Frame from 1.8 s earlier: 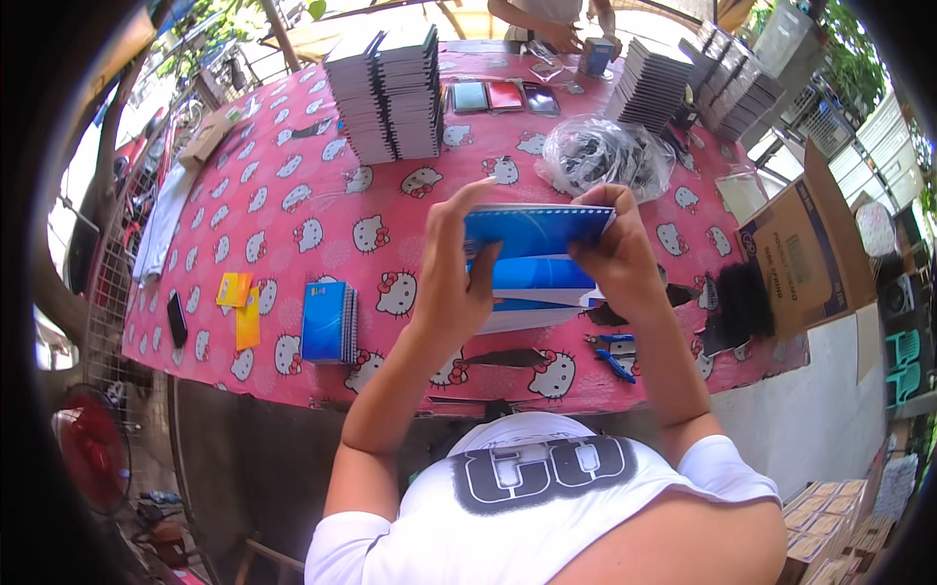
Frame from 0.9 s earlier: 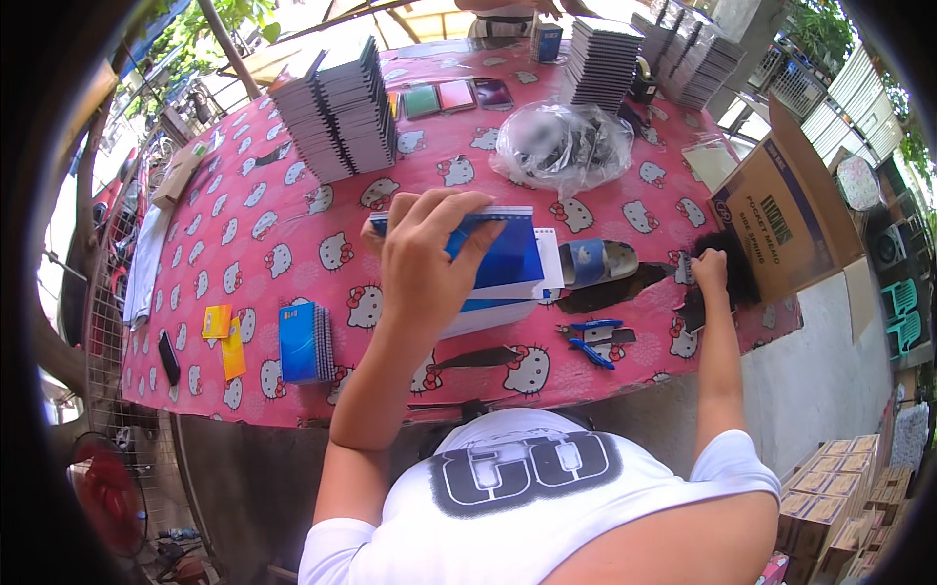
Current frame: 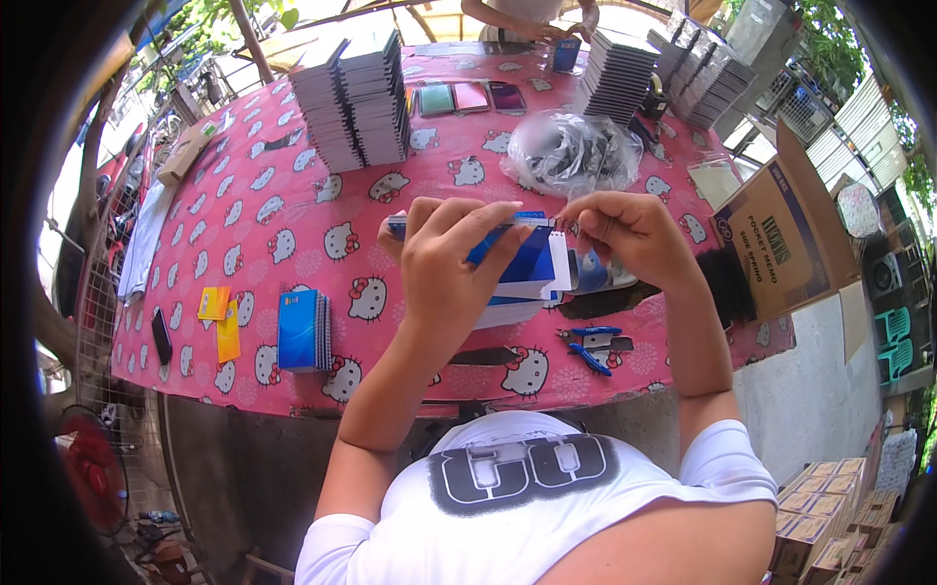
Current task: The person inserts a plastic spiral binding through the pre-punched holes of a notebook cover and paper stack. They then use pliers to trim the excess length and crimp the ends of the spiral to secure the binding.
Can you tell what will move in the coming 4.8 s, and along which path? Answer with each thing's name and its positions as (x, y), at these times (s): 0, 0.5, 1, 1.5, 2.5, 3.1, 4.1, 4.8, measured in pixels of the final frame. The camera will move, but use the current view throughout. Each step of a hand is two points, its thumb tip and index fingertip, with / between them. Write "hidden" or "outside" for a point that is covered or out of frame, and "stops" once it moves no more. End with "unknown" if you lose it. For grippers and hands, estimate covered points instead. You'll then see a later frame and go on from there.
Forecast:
blue-handled pliers: (589, 347) (589, 347) (589, 347) (589, 347) (639, 147) (622, 153) (617, 327) (607, 341)
blue notebook: (490, 237) (487, 237) (487, 239) (508, 236) (590, 163) (574, 175) (592, 51) (506, 222)
black spiral coil: (583, 224) (571, 224) (554, 225) (597, 217) (622, 131) (601, 142) hidden (571, 204)
left hand: (516, 231)/(505, 210) (512, 232)/(504, 212) (515, 235)/(513, 206) (516, 224)/(521, 199) (620, 141)/(612, 130) (600, 153)/(585, 144) (602, 84)/(603, 78) (526, 223)/(531, 182)
right hand: (572, 238)/(566, 229) (540, 232)/(552, 207) (550, 238)/(553, 213) (585, 329)/(595, 286) (630, 154)/(645, 144) (611, 162)/(631, 167) (595, 335)/(625, 314) (565, 225)/(575, 188)

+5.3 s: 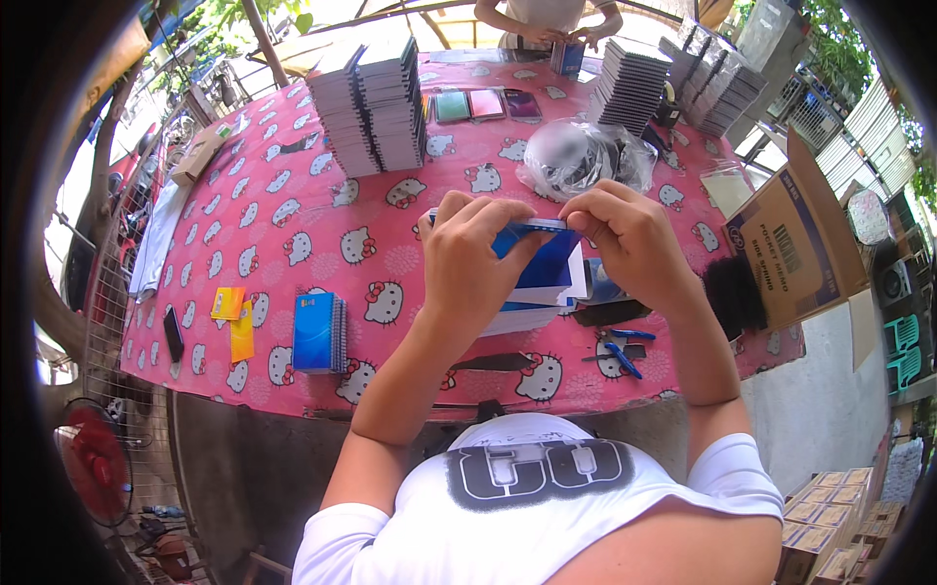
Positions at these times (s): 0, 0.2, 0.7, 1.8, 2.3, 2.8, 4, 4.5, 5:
blue-handled pliers: (622, 348) (622, 348) (622, 348) (622, 348) (622, 348) (611, 355) (578, 367) stops
blue slide sandal: (603, 282) (603, 282) (603, 282) (616, 165) (557, 166) (614, 270) stops
blue notebook: (515, 238) (514, 239) (518, 244) (530, 244) (525, 241) (500, 245) (313, 330) stops
blue notebook: (542, 273) (542, 273) (542, 273) (542, 273) (542, 273) (542, 273) (542, 273) (508, 247) (459, 218)
black spiral coil: (562, 225) (569, 224) (558, 230) (575, 218) (547, 203) (544, 246) (333, 331) stops
left hand: (537, 236)/(525, 215) (540, 238)/(526, 218) (535, 243)/(525, 222) (510, 220)/(491, 186) (476, 224)/(462, 188) (524, 296)/(526, 272) (287, 345)/(286, 344) (302, 312)/(291, 292) (424, 234)/(428, 206)
right hand: (571, 232)/(573, 210) (562, 235)/(569, 214) (584, 215)/(587, 213) (596, 187)/(586, 153) (591, 193)/(594, 163) (614, 361)/(626, 334) (532, 353)/(518, 330) (473, 283)/(452, 274) (502, 243)/(467, 213)

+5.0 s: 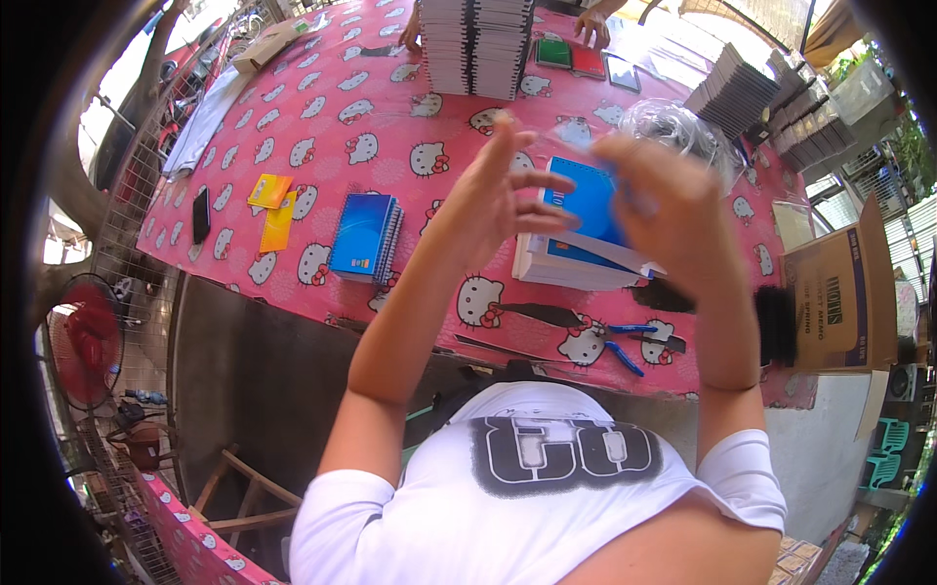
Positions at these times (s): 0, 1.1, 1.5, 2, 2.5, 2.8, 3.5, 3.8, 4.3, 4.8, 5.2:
blue slide sandal: (689, 258) (689, 258) (689, 258) (689, 258) (689, 258) (689, 258) (689, 258) (689, 258) (780, 199) (757, 177) (698, 150)
blue notebook: (574, 154) (621, 188) (617, 193) (624, 195) (620, 192) (621, 190) (623, 192) (638, 203) (641, 199) (641, 203) (634, 205)
black spiral coil: hidden (741, 304) (722, 238) (695, 208) (702, 206) (690, 201) (671, 195) (718, 225) (714, 237) (687, 199) (663, 179)
left hand: (542, 155)/(544, 132) (642, 180)/(643, 169) (648, 190)/(647, 169) (651, 192)/(647, 172) (649, 192)/(645, 167) (647, 193)/(639, 171) (651, 195)/(647, 181) (658, 205)/(661, 187) (663, 216)/(661, 182) (633, 179)/(626, 141) (598, 166)/(597, 128)
right hand: (615, 192)/(592, 150) (737, 301)/(747, 301) (722, 242)/(728, 220) (686, 220)/(686, 198) (687, 200)/(694, 190) (677, 201)/(692, 187) (679, 196)/(685, 193) (716, 218)/(720, 203) (733, 211)/(738, 197) (716, 183)/(721, 156) (690, 180)/(695, 141)

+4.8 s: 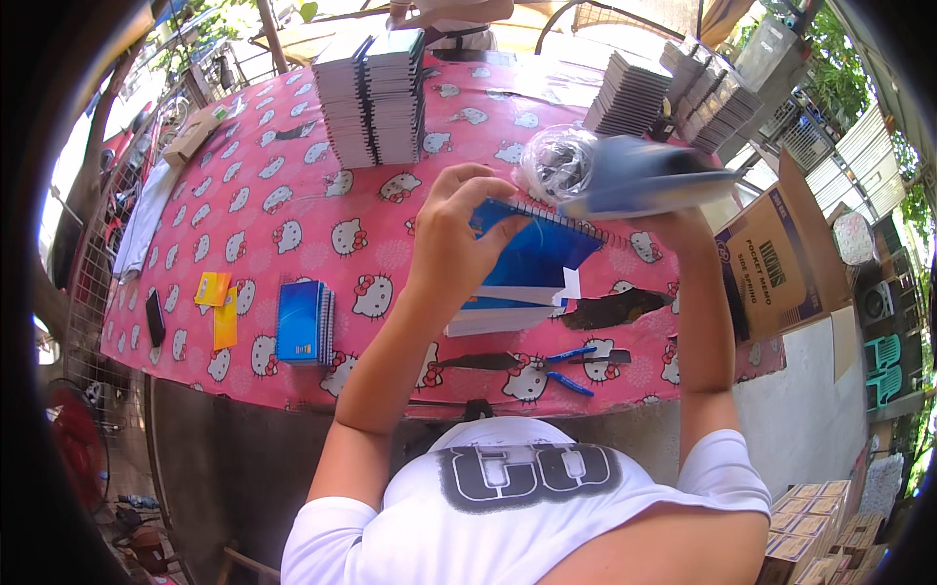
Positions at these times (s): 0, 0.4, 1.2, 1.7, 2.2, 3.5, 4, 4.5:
blue-handled pliers: (564, 369) (564, 369) (583, 350) (551, 347) hidden (563, 368) stops
blue slide sandal: (651, 177) (590, 168) (611, 289) stops
blue notebook: (533, 240) (526, 243) (503, 246) (503, 258) (288, 316) (304, 316) stops
blue notebook: (520, 278) (520, 278) (520, 278) (520, 278) (520, 278) (515, 233) (511, 234) (521, 237)
black spiral coil: (574, 224) (548, 212) (538, 252) (537, 263) hidden (282, 318) stops
left hand: (521, 219)/(507, 185) (488, 215)/(480, 179) (526, 293)/(520, 281) (509, 300)/(508, 293) (297, 248)/(295, 234) (459, 222)/(464, 170) (521, 225)/(524, 208) (544, 232)/(535, 211)
right hand: (613, 195)/(611, 168) (589, 199)/(586, 160) (578, 366)/(587, 338) (565, 349)/(543, 333) (526, 361)/(520, 338) (567, 224)/(582, 180) (634, 251)/(644, 233) (652, 261)/(646, 239)

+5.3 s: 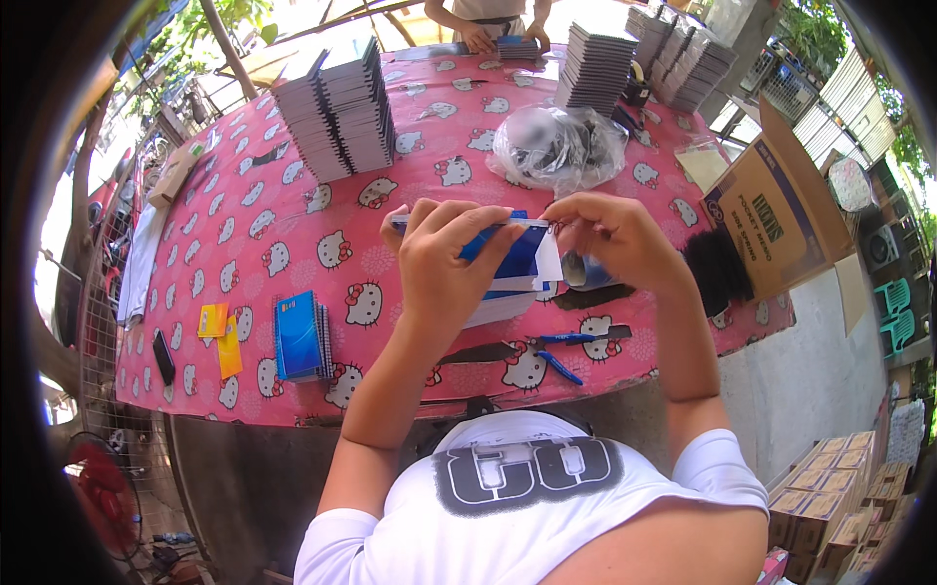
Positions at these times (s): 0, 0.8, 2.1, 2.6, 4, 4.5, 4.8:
blue-handled pliers: (558, 352) (558, 352) (558, 352) (558, 352) (552, 332) (483, 371) (486, 374)
blue slide sandal: (586, 271) hidden (635, 154) (517, 165) (596, 279) stops
blue notebook: (495, 238) (484, 238) (499, 245) (480, 246) (463, 239) stops
black spiral coil: (564, 224) (528, 221) (573, 232) (534, 218) (503, 231) (497, 242) (497, 242)
left hand: (508, 229)/(499, 209) (502, 231)/(495, 214) (516, 234)/(492, 191) (448, 214)/(428, 184) (488, 288)/(486, 273) (483, 292)/(478, 281) (482, 292)/(476, 277)
right hand: (561, 234)/(548, 218) (531, 226)/(543, 215) (581, 190)/(570, 148) (540, 190)/(520, 148) (556, 344)/(566, 312) (542, 352)/(559, 337) (499, 360)/(505, 333)

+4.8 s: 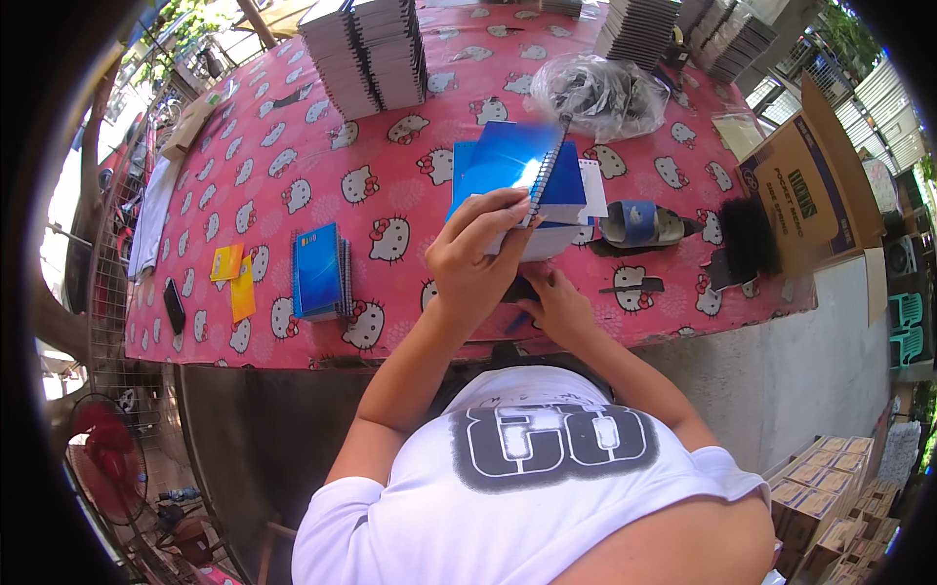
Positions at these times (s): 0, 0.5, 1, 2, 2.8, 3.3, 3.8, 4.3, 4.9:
blue-handled pliers: (521, 313) (589, 312) (564, 265) (549, 308) stops
blue notebook: (509, 168) (507, 172) (508, 173) (336, 271) (311, 273) stops
blue notebook: (565, 181) (565, 181) (565, 181) (565, 181) (531, 167) (507, 195) (511, 159) (511, 172) (500, 136)
black spiral coil: (546, 170) (542, 175) (542, 175) (310, 266) (333, 268) stops
left hand: (526, 221)/(523, 203) (525, 224)/(521, 206) (521, 231)/(515, 216) (296, 302)/(301, 289) (395, 157)/(390, 140) (386, 179)/(366, 160) (462, 144)/(436, 116) (505, 157)/(497, 107) (514, 120)/(512, 102)
right hand: (528, 304)/(536, 277) (587, 327)/(604, 283) (568, 284)/(567, 249) (338, 222)/(337, 218) (478, 213)/(451, 201) (481, 206)/(466, 198) (519, 191)/(497, 140) (542, 175)/(551, 140) (715, 232)/(725, 230)

